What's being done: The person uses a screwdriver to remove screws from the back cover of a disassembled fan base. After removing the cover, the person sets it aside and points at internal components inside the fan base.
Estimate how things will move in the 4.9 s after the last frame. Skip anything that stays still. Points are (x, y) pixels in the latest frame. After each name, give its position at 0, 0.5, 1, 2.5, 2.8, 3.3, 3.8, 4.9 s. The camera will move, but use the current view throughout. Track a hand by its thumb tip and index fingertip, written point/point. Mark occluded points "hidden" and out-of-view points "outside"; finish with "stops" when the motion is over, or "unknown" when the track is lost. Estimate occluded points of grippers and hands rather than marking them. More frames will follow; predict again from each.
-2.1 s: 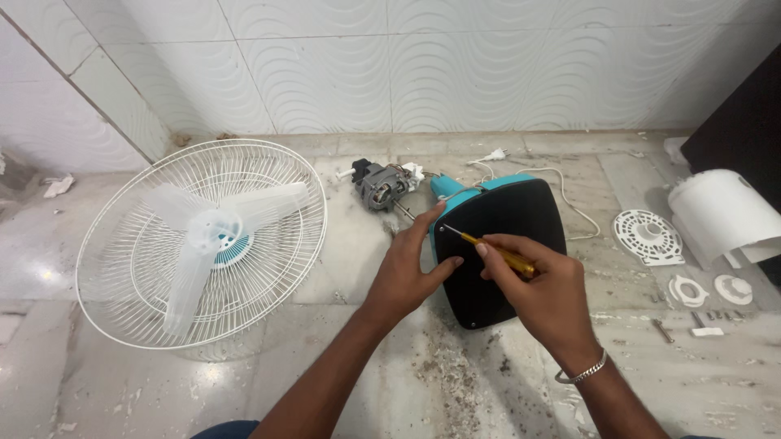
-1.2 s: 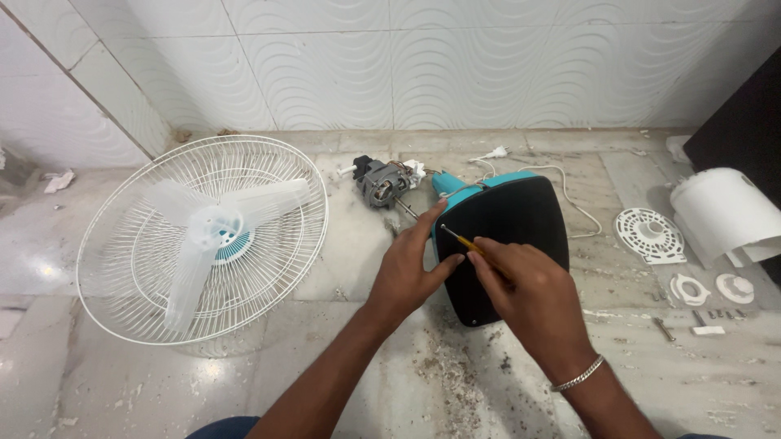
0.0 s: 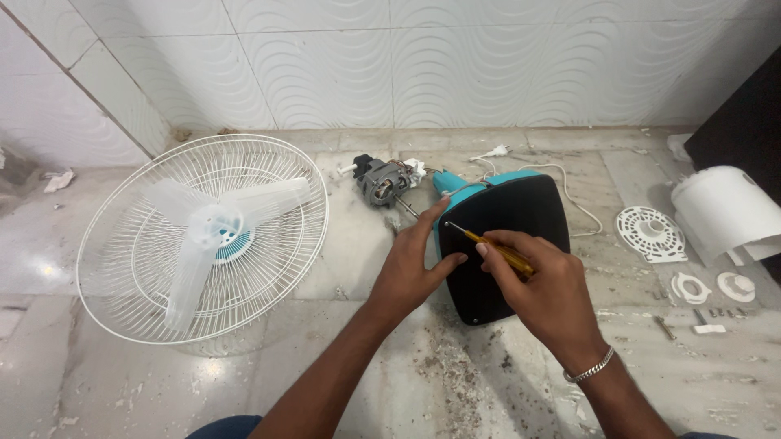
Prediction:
right hand: (485, 252)/(488, 234) (484, 253)/(487, 236) (495, 269)/(470, 238) (491, 262)/(471, 235) (488, 253)/(488, 230) (474, 257)/(481, 236) (473, 260)/(475, 236) (480, 253)/(481, 243)

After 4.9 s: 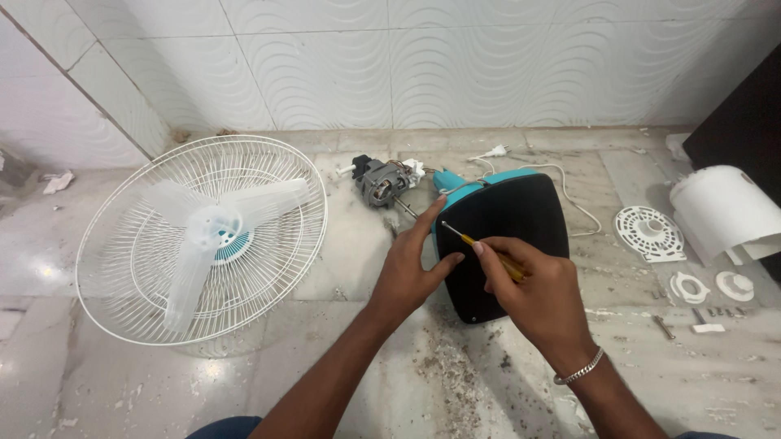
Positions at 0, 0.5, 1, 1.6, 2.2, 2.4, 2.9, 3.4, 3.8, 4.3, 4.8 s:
yellow-handled screwdriver: (484, 250) (483, 251) (472, 248) (511, 238) (523, 240) (529, 235) (526, 236) (517, 240) (493, 251) (475, 253) (473, 251)
right hand: (480, 252)/(481, 242) (476, 251)/(479, 241) (471, 257)/(469, 236) (505, 244)/(505, 221) (521, 244)/(524, 227) (528, 237)/(527, 224) (525, 242)/(525, 227) (516, 245)/(516, 231) (491, 259)/(495, 240) (473, 267)/(476, 240) (470, 262)/(476, 239)

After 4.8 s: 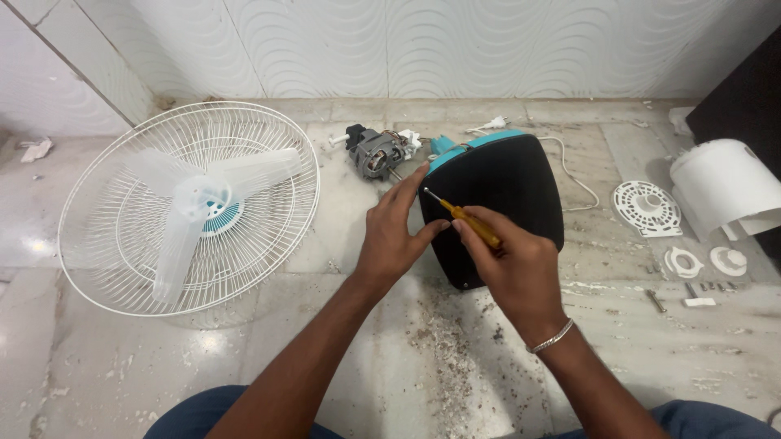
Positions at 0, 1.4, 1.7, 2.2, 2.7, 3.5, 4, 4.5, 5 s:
yellow-handled screwdriver: (464, 217) (469, 213) (469, 212) (460, 218) (488, 203) (476, 209) (479, 207) (471, 209) (467, 213)
right hand: (460, 228)/(467, 205) (464, 219)/(467, 201) (464, 217)/(466, 202) (450, 219)/(458, 205) (482, 211)/(484, 184) (470, 213)/(474, 197) (475, 212)/(475, 196) (468, 215)/(466, 198) (460, 220)/(464, 196)

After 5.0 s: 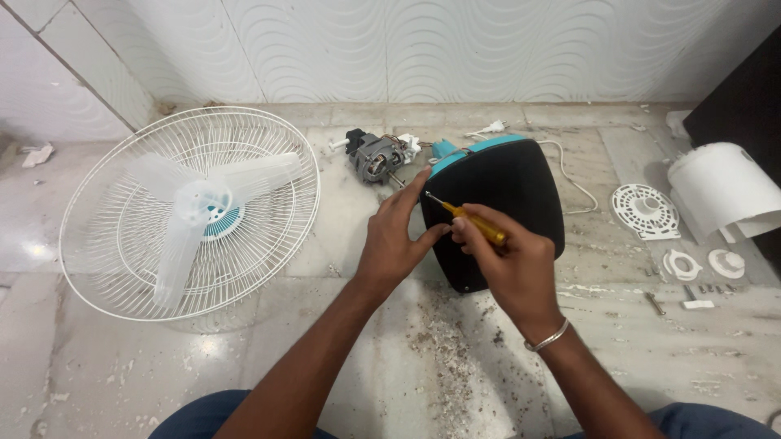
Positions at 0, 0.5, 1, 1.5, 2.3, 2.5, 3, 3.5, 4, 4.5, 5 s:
yellow-handled screwdriver: (467, 218) (463, 218) (482, 212) (468, 219) (464, 217) (463, 218) (483, 211) (627, 214) (594, 245) (587, 257) (591, 259)
right hand: (460, 225)/(464, 201) (482, 234)/(455, 216) (474, 220)/(478, 195) (460, 227)/(463, 206) (470, 229)/(462, 209) (486, 234)/(459, 216) (491, 223)/(480, 205) (620, 213)/(621, 203) (595, 250)/(604, 248) (596, 255)/(606, 256) (583, 203)/(588, 202)

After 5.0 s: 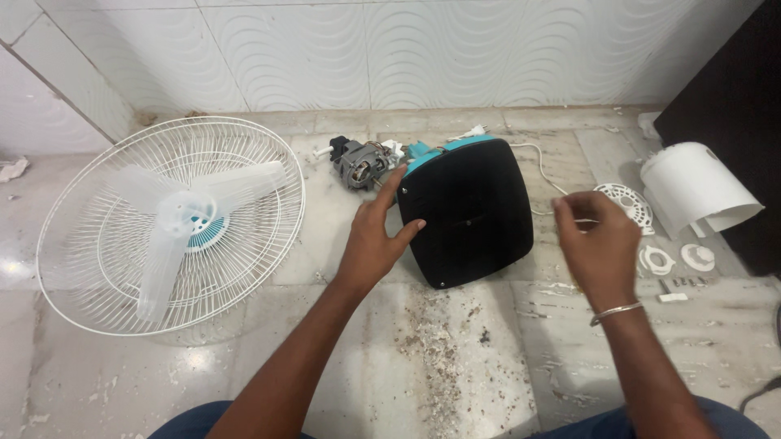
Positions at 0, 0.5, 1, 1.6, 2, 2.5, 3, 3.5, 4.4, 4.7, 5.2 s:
right hand: (557, 204)/(562, 204) (428, 196)/(434, 190) (404, 192)/(413, 194) (462, 209)/(466, 199) (617, 252)/(623, 242) (647, 258)/(648, 253) (629, 274)/(632, 271) (616, 274)/(625, 274) (630, 249)/(636, 251) (579, 256)/(585, 256) (568, 271)/(579, 260)

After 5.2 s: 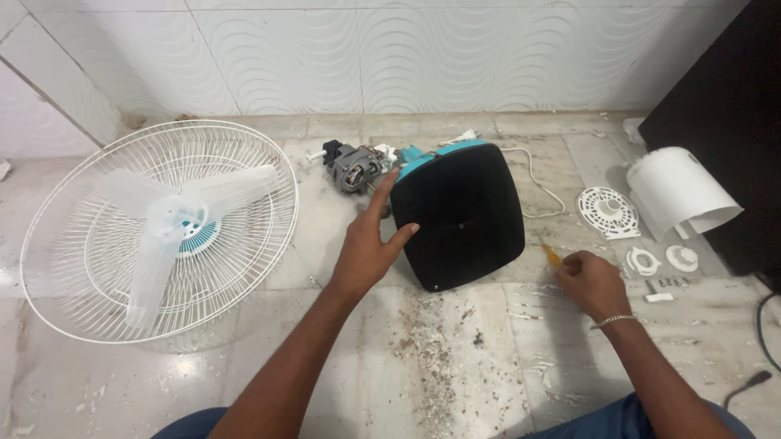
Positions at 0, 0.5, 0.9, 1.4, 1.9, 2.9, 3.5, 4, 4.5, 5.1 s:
yellow-handled screwdriver: (555, 261) (567, 243) (574, 250) (548, 265) (539, 251) (473, 233) (469, 228) (456, 230) (446, 245) (443, 246)
teal fan base with black bottom cover: (458, 215) (473, 212) (483, 204) (479, 211) (468, 214) stops
left hand: (419, 230)/(394, 169) (434, 267)/(422, 227) (431, 240)/(422, 205) (449, 256)/(430, 194) (420, 224)/(411, 187) (416, 235)/(408, 185) (418, 243)/(411, 184) stops
right hand: (558, 274)/(568, 262) (568, 238)/(565, 242) (551, 228)/(546, 221) (525, 248)/(515, 244) (515, 250)/(519, 251) (472, 239)/(470, 222) (467, 236)/(465, 216) (458, 244)/(460, 222) (444, 254)/(447, 232) (443, 257)/(442, 227)

